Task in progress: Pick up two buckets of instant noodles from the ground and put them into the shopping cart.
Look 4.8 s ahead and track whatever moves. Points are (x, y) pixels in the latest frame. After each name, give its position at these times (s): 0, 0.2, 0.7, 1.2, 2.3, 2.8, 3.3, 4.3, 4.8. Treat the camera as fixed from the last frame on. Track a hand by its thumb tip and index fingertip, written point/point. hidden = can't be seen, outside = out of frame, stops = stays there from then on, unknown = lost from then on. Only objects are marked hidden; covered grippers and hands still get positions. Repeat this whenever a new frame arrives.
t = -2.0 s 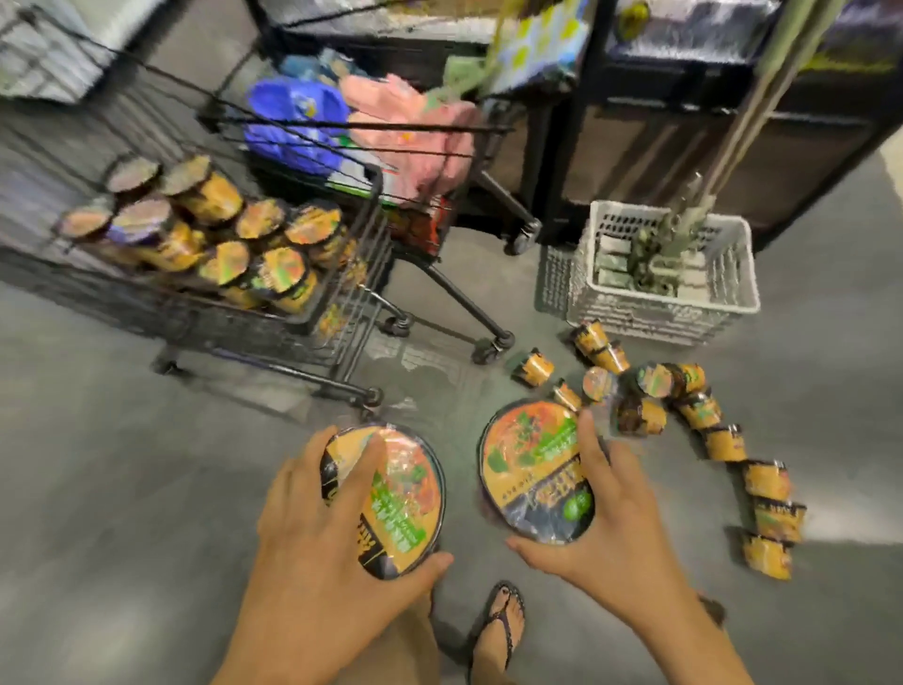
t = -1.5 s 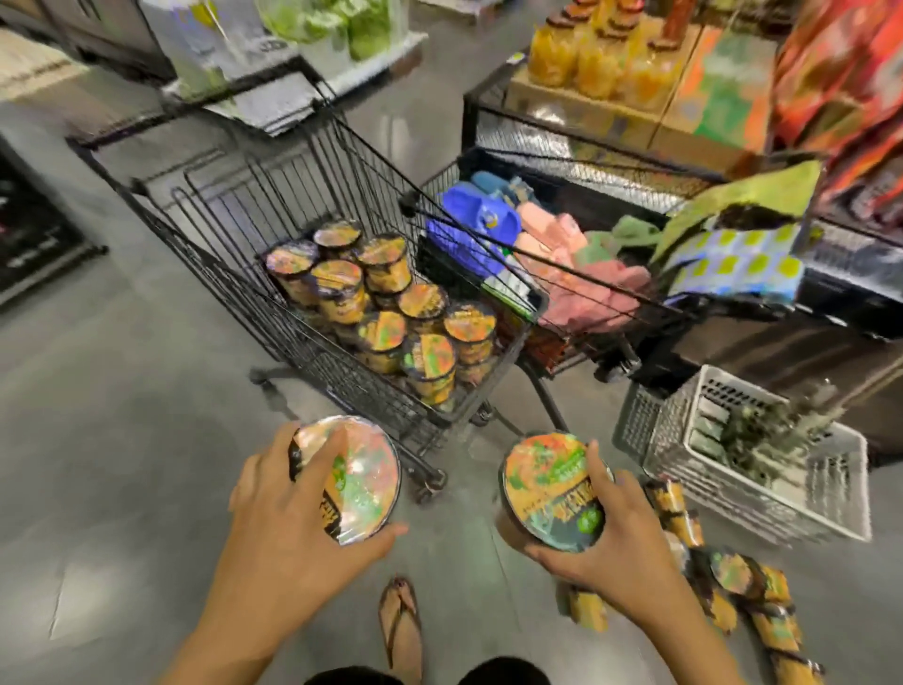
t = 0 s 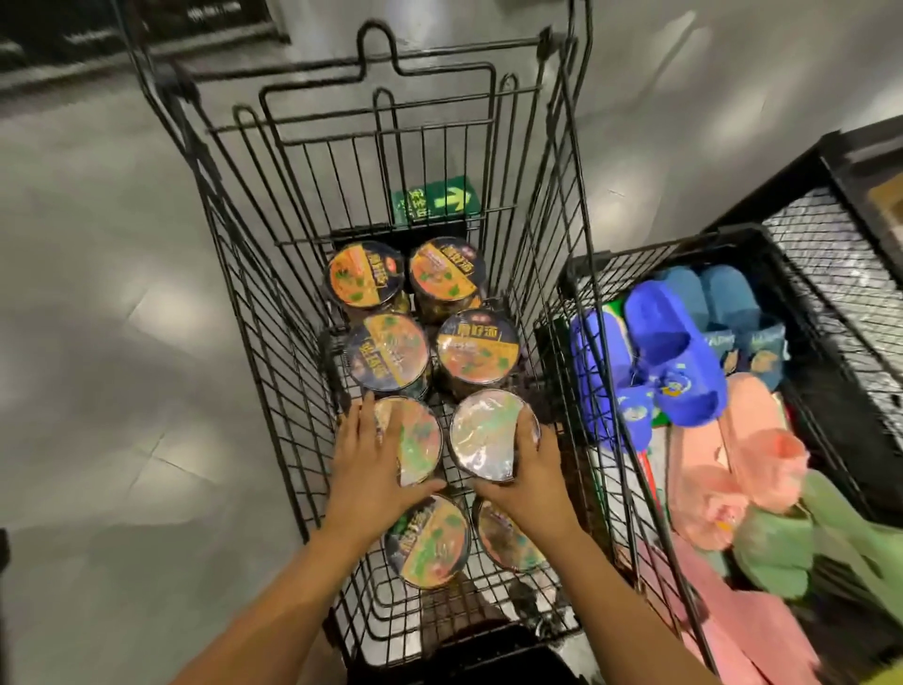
left hand: (448, 474)/(395, 399) (445, 480)/(392, 398) (341, 647)/(347, 531) outside outside outside outside outside outside
right hand: (465, 481)/(525, 402) (462, 487)/(531, 410) (405, 647)/(489, 614) outside outside outside outside outside outside

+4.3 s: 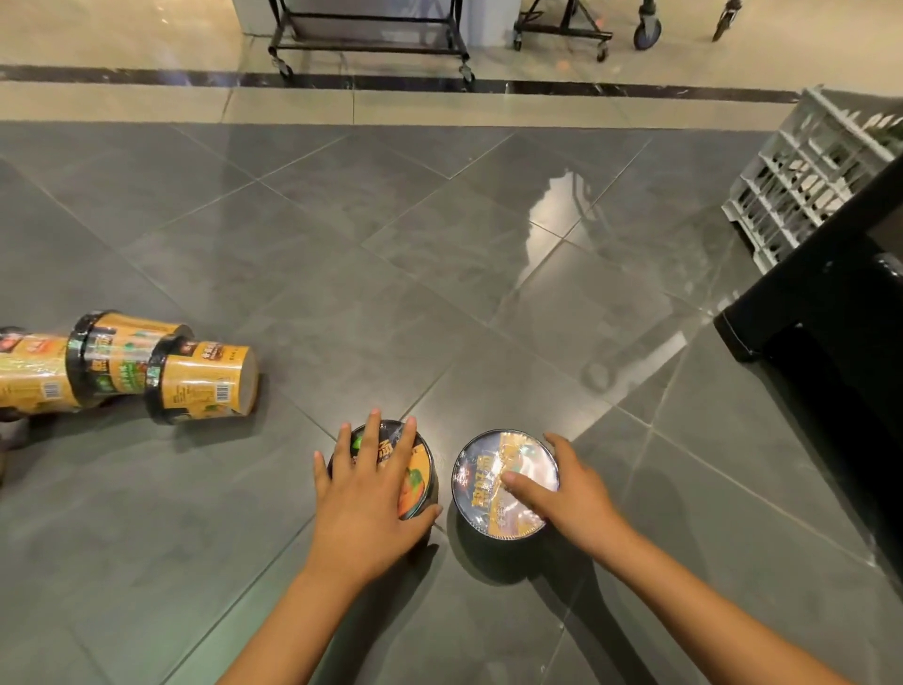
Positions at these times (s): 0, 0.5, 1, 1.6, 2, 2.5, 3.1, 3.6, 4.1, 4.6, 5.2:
yellow instant noodle cup: (384, 470) (403, 485) (363, 493) (12, 507) hidden hidden hidden hidden hidden hidden hidden
yellow instant noodle cup: (505, 484) (501, 483) (516, 469) hidden hidden hidden hidden hidden hidden hidden hidden
left hand: (446, 494)/(407, 407) (450, 528)/(404, 438) (439, 510)/(359, 416) unknown
right hand: (503, 477)/(540, 433) (472, 546)/(515, 413) (476, 524)/(536, 395) unknown

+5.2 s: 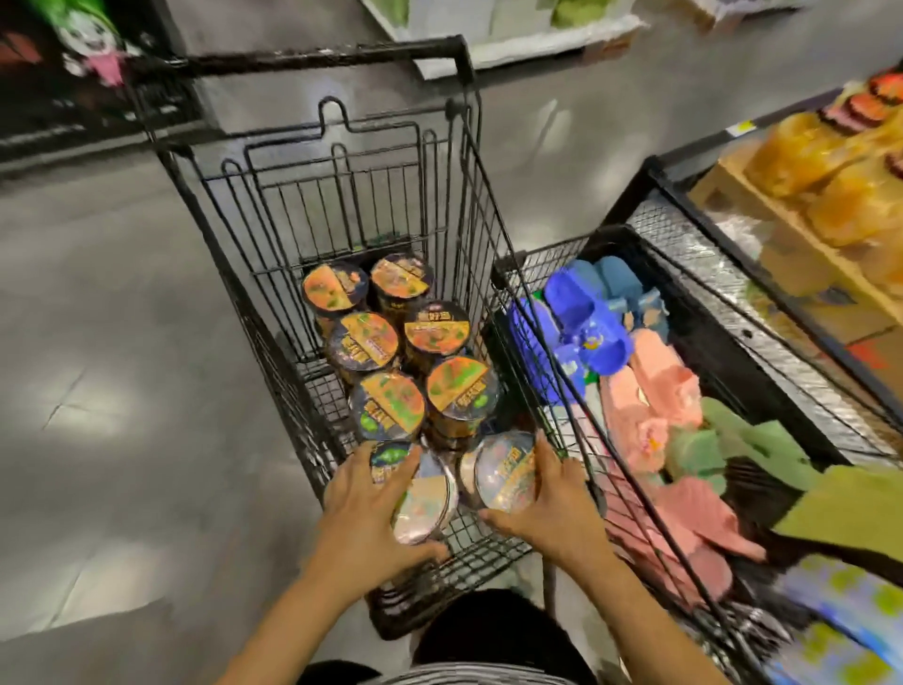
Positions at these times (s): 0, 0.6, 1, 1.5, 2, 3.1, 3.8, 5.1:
yellow instant noodle cup: (409, 493) (428, 484) stops
yellow instant noodle cup: (504, 472) (500, 451) (499, 446) (506, 453) stops
left hand: (449, 550)/(416, 443) (466, 530)/(445, 441) (467, 523)/(443, 438) (436, 559)/(415, 470) outside/(279, 592) outside outside outside
right hand: (477, 515)/(541, 430) (478, 486)/(520, 404) (473, 478)/(520, 405) (472, 510)/(545, 458) outside outside outside outside

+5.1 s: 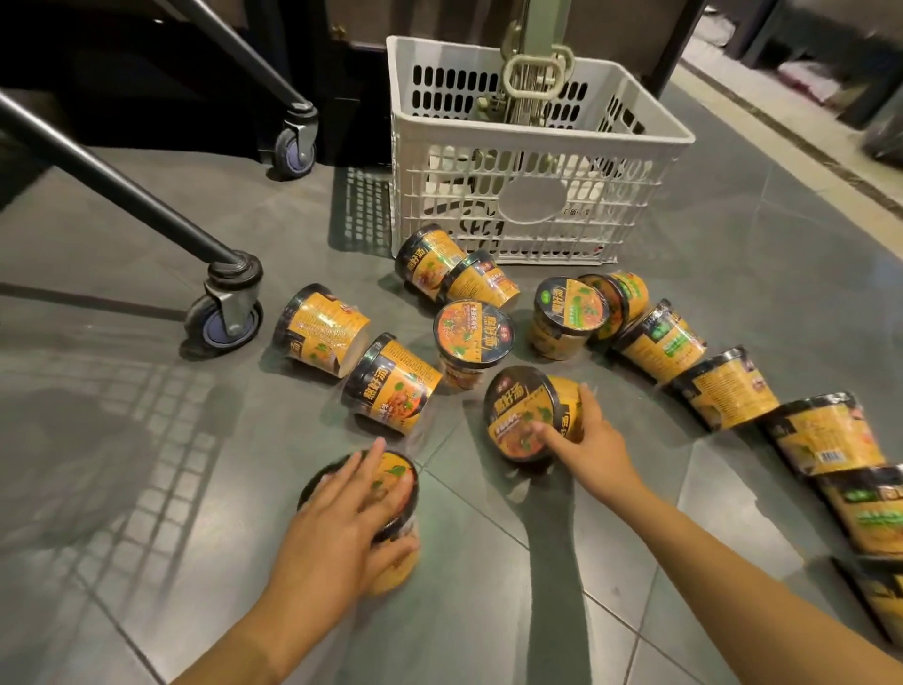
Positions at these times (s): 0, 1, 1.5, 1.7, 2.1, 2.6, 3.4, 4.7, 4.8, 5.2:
yellow instant noodle cup: (367, 508) (377, 491) (366, 358) (368, 299) hidden hidden hidden hidden hidden hidden
yellow instant noodle cup: (533, 414) (519, 445) (524, 358) (557, 317) hidden hidden hidden hidden hidden hidden
left hand: (422, 527)/(412, 480) (429, 535)/(370, 435) (418, 402)/(349, 308) (449, 362)/(351, 233) unknown
right hand: (533, 424)/(578, 386) (481, 487)/(540, 392) (483, 416)/(545, 305) (502, 395)/(579, 256) unknown

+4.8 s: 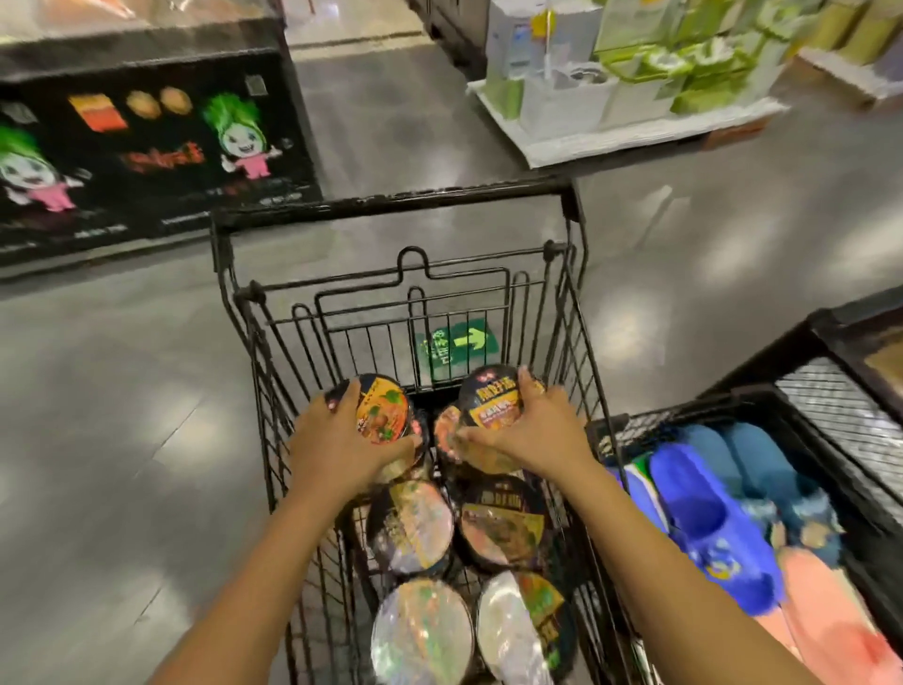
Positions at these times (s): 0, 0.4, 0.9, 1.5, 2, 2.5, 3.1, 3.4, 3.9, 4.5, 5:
yellow instant noodle cup: (498, 404) (475, 400) stops
left hand: (418, 435)/(350, 374) (427, 419)/(363, 375) (397, 538)/(350, 466) outside outside unknown
right hand: (462, 426)/(523, 360) (435, 425)/(494, 359) (444, 549)/(532, 484) outside outside unknown

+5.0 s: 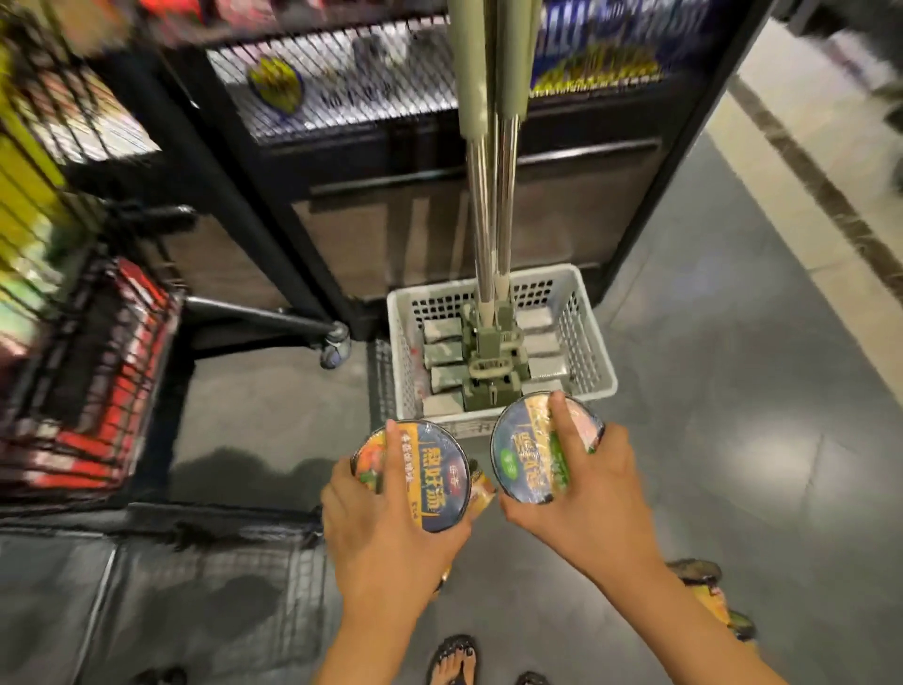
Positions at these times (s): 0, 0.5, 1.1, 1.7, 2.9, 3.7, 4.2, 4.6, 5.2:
yellow instant noodle cup: (412, 475) outside hidden hidden outside outside outside outside hidden
yellow instant noodle cup: (545, 446) outside hidden outside outside outside outside outside hidden
left hand: (476, 504)/(384, 422) outside unknown

